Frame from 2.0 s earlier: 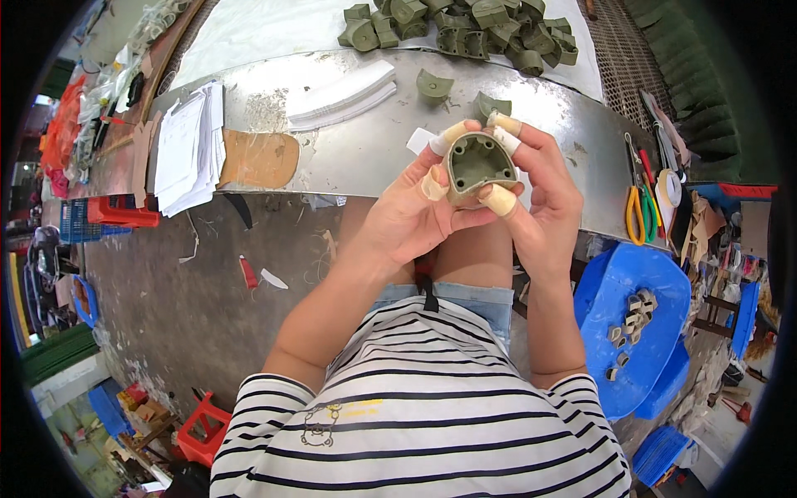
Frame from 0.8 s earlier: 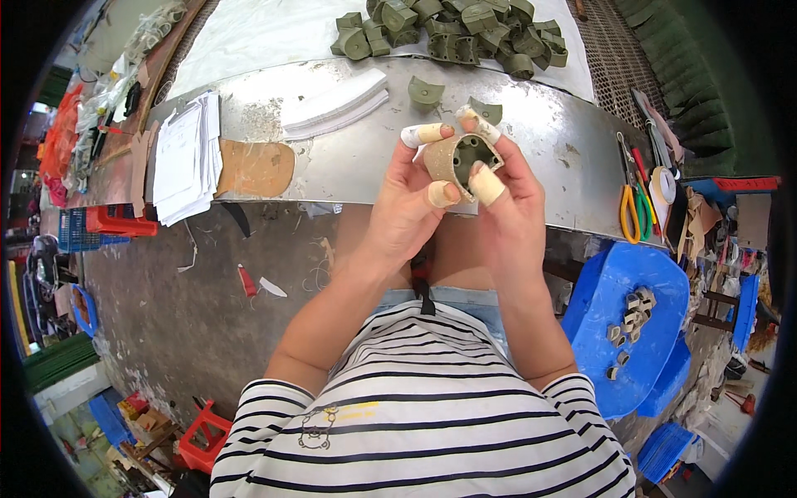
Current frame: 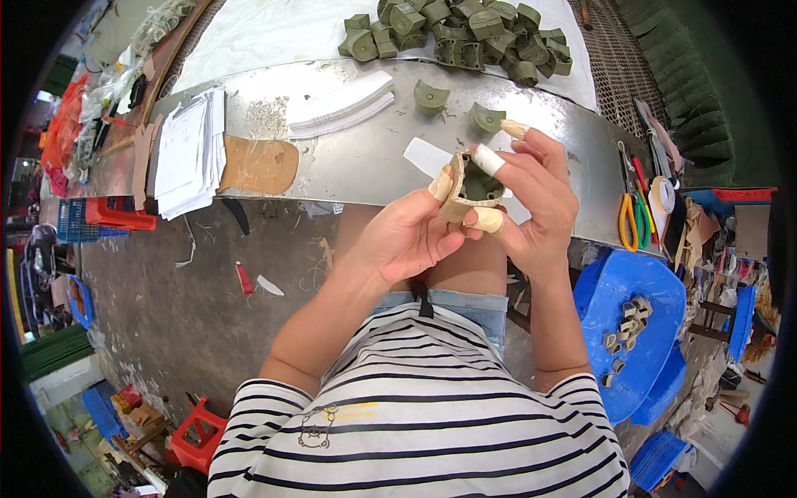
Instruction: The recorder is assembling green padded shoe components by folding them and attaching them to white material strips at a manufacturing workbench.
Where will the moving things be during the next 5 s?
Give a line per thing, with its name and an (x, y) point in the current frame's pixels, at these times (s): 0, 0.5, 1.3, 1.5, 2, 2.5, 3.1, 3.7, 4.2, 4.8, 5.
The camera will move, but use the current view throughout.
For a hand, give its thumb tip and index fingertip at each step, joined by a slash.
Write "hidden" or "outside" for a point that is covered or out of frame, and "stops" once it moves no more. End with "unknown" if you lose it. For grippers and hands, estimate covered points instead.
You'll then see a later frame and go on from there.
green heel block wrapped in tan fabric: (471, 187) (469, 198) (459, 182) (462, 189) (475, 153) (474, 163) (476, 159) (479, 200) (478, 191) (473, 178) (480, 178)
left hand: (433, 175)/(476, 173) (430, 174)/(473, 181) (423, 165)/(461, 171) (434, 174)/(468, 173) (471, 181)/(449, 120) (468, 182)/(460, 128) (462, 173)/(454, 128) (452, 225)/(467, 157) (455, 219)/(460, 159) (465, 205)/(448, 152) (472, 205)/(458, 155)
right hand: (464, 215)/(481, 155) (496, 187)/(484, 163) (467, 189)/(470, 151) (467, 194)/(472, 150) (481, 182)/(490, 138) (478, 184)/(489, 141) (496, 171)/(497, 148) (507, 160)/(470, 163) (502, 167)/(481, 153) (497, 165)/(478, 143) (483, 187)/(478, 151)

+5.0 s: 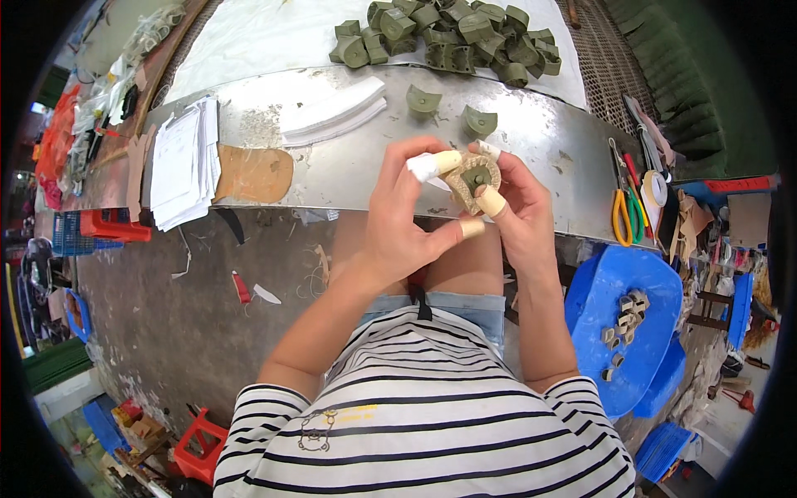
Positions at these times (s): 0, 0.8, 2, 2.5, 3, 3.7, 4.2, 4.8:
green heel block wrapped in tan fabric: (473, 181) (501, 211) hidden hidden hidden hidden hidden hidden
green plastic heel block: (479, 121) (479, 121) (509, 215) (468, 214) (481, 181) (496, 182) (458, 181) (438, 175)
white-backed tan fabric strip: (416, 157) (416, 157) (432, 174) (424, 173) (442, 158) (479, 157) (435, 179) (423, 186)
left hand: (467, 207)/(452, 158) (464, 262)/(465, 252) (416, 170)/(446, 151) (429, 184)/(465, 159) (416, 176)/(433, 146) (473, 201)/(473, 173) (447, 201)/(457, 155) (455, 203)/(420, 140)
right hand: (476, 189)/(471, 153) (512, 222)/(520, 204) (511, 228)/(557, 179) (472, 234)/(514, 205) (492, 207)/(523, 181) (487, 204)/(525, 173) (492, 208)/(536, 136) (496, 209)/(494, 193)

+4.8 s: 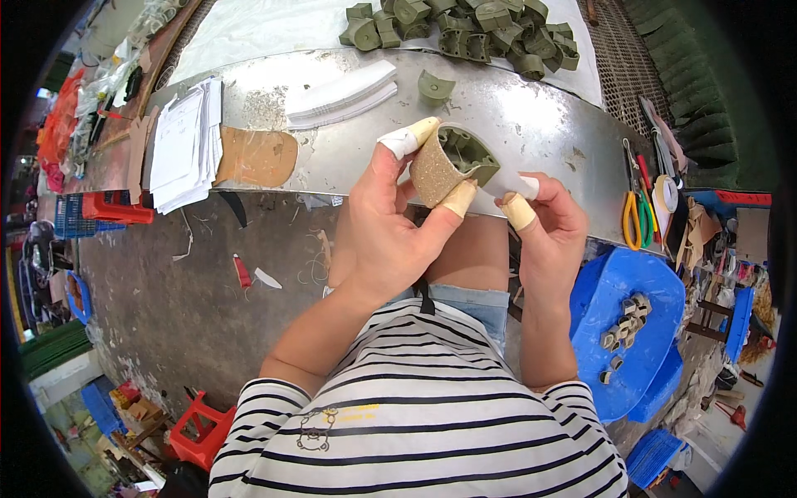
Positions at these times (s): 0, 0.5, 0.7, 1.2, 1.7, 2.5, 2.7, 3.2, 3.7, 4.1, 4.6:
green plastic heel block: (453, 164) (489, 167) (489, 157) (488, 165) (487, 176) (469, 173) (465, 177) (474, 183) (469, 183) (468, 167) (464, 165)
white-backed tan fabric strip: (435, 176) (486, 145) (490, 138) (492, 152) (488, 172) (455, 180) (450, 183) (452, 177) (442, 180) (443, 166) (448, 163)
left hand: (467, 195)/(433, 127) (470, 163)/(467, 125) (466, 188)/(472, 129) (478, 205)/(474, 127) (471, 210)/(475, 136) (434, 152)/(466, 136) (431, 162)/(465, 135) (447, 191)/(465, 134) (438, 191)/(466, 151) (441, 187)/(463, 137) (444, 181)/(456, 132)
right hand: (510, 204)/(509, 187) (510, 193)/(527, 155) (496, 194)/(517, 153) (504, 198)/(517, 178) (502, 178)/(513, 166) (496, 194)/(512, 176) (495, 197)/(510, 166) (489, 186)/(489, 147) (490, 177)/(481, 141) (483, 172)/(481, 132) (477, 178)/(487, 119)

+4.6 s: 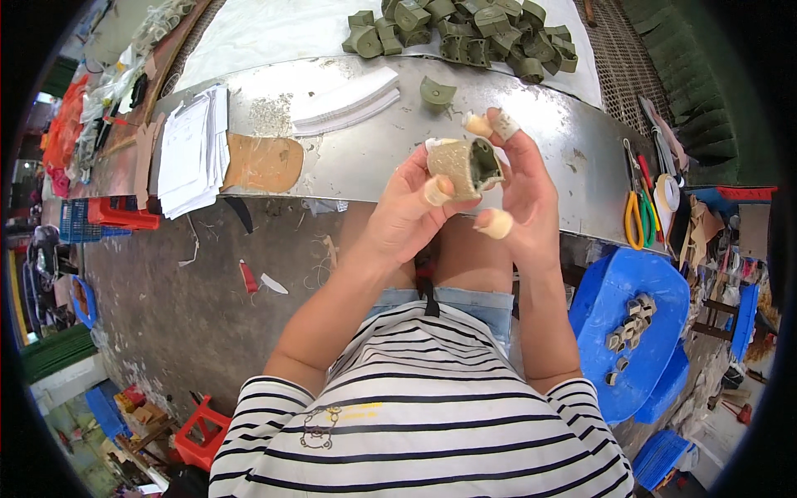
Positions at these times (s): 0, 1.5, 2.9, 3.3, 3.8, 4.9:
green plastic heel block: (464, 168) (472, 188) (488, 150) (482, 153) (487, 153) (485, 189)
white-backed tan fabric strip: (450, 167) (450, 192) (494, 167) (490, 174) (487, 177) (468, 189)
left hand: (446, 184)/(457, 136) (434, 162)/(476, 176) (481, 175)/(465, 127) (474, 169)/(471, 129) (474, 168)/(465, 131) (464, 215)/(472, 151)
right hand: (478, 181)/(487, 123) (494, 181)/(474, 156) (501, 165)/(501, 137) (494, 167)/(495, 131) (505, 161)/(501, 136) (512, 161)/(485, 153)

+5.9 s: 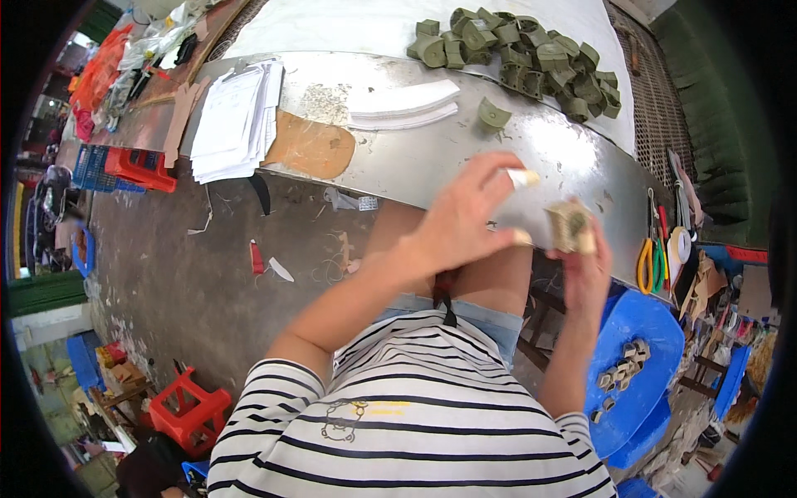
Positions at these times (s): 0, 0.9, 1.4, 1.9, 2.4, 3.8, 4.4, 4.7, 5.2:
white-backed tan fabric strip: hidden (525, 187) (546, 203) (550, 196) (559, 185) (531, 193) (540, 203) stops
white-backed tan fabric strip: hidden (388, 140) (419, 149) stops
left hand: (508, 216)/(513, 171) (482, 193)/(508, 158) (479, 190)/(475, 157) (517, 190)/(520, 171) (497, 179)/(495, 159) (498, 188)/(502, 168) (514, 213)/(518, 205) (491, 184)/(498, 171) (366, 136)/(366, 117)
right hand: (586, 229)/(582, 205) (567, 200)/(556, 182) (576, 208)/(583, 185) (554, 210)/(572, 176) (570, 196)/(566, 181) (536, 200)/(535, 199) (653, 265)/(650, 247) (625, 314)/(633, 284) (458, 174)/(467, 151)

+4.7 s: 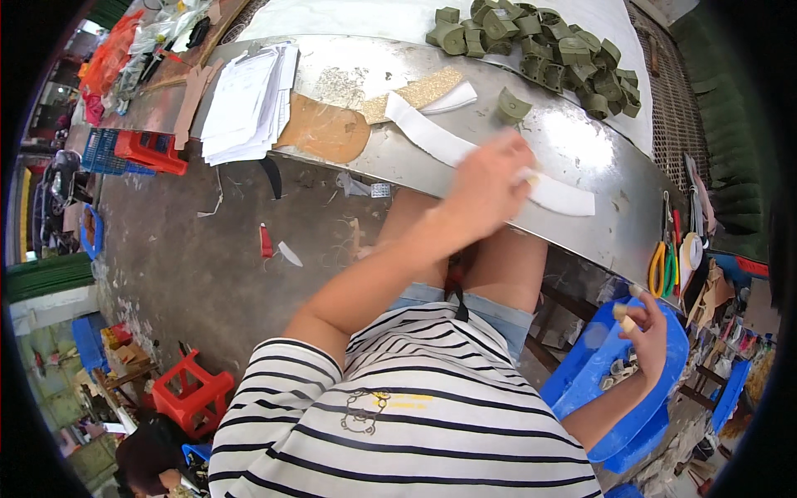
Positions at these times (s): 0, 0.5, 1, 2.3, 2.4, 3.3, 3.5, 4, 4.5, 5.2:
white-backed tan fabric strip: (430, 136) (441, 133) (446, 139) (519, 178) (515, 175) (516, 173) (514, 173) (521, 172) (519, 173) (539, 187)
translucent backing paper strip: hidden hidden hidden hidden hidden hidden hidden hidden (545, 186) (672, 226)
left hand: (511, 176)/(519, 163) (385, 120)/(386, 101) (433, 136)/(421, 115) (497, 183)/(501, 167) (494, 171)/(493, 153) (491, 225)/(500, 213) (507, 233)/(513, 218) (511, 226)/(524, 204) (498, 192)/(504, 172) (503, 203)/(514, 192)
right hand: (636, 318)/(645, 289) (478, 164)/(488, 141) (484, 159)/(495, 137) (539, 199)/(542, 191) (539, 196)/(542, 188) (538, 197)/(541, 189) (539, 195)/(541, 189) (554, 190)/(550, 181) (538, 191)/(543, 179) (685, 232)/(684, 223)

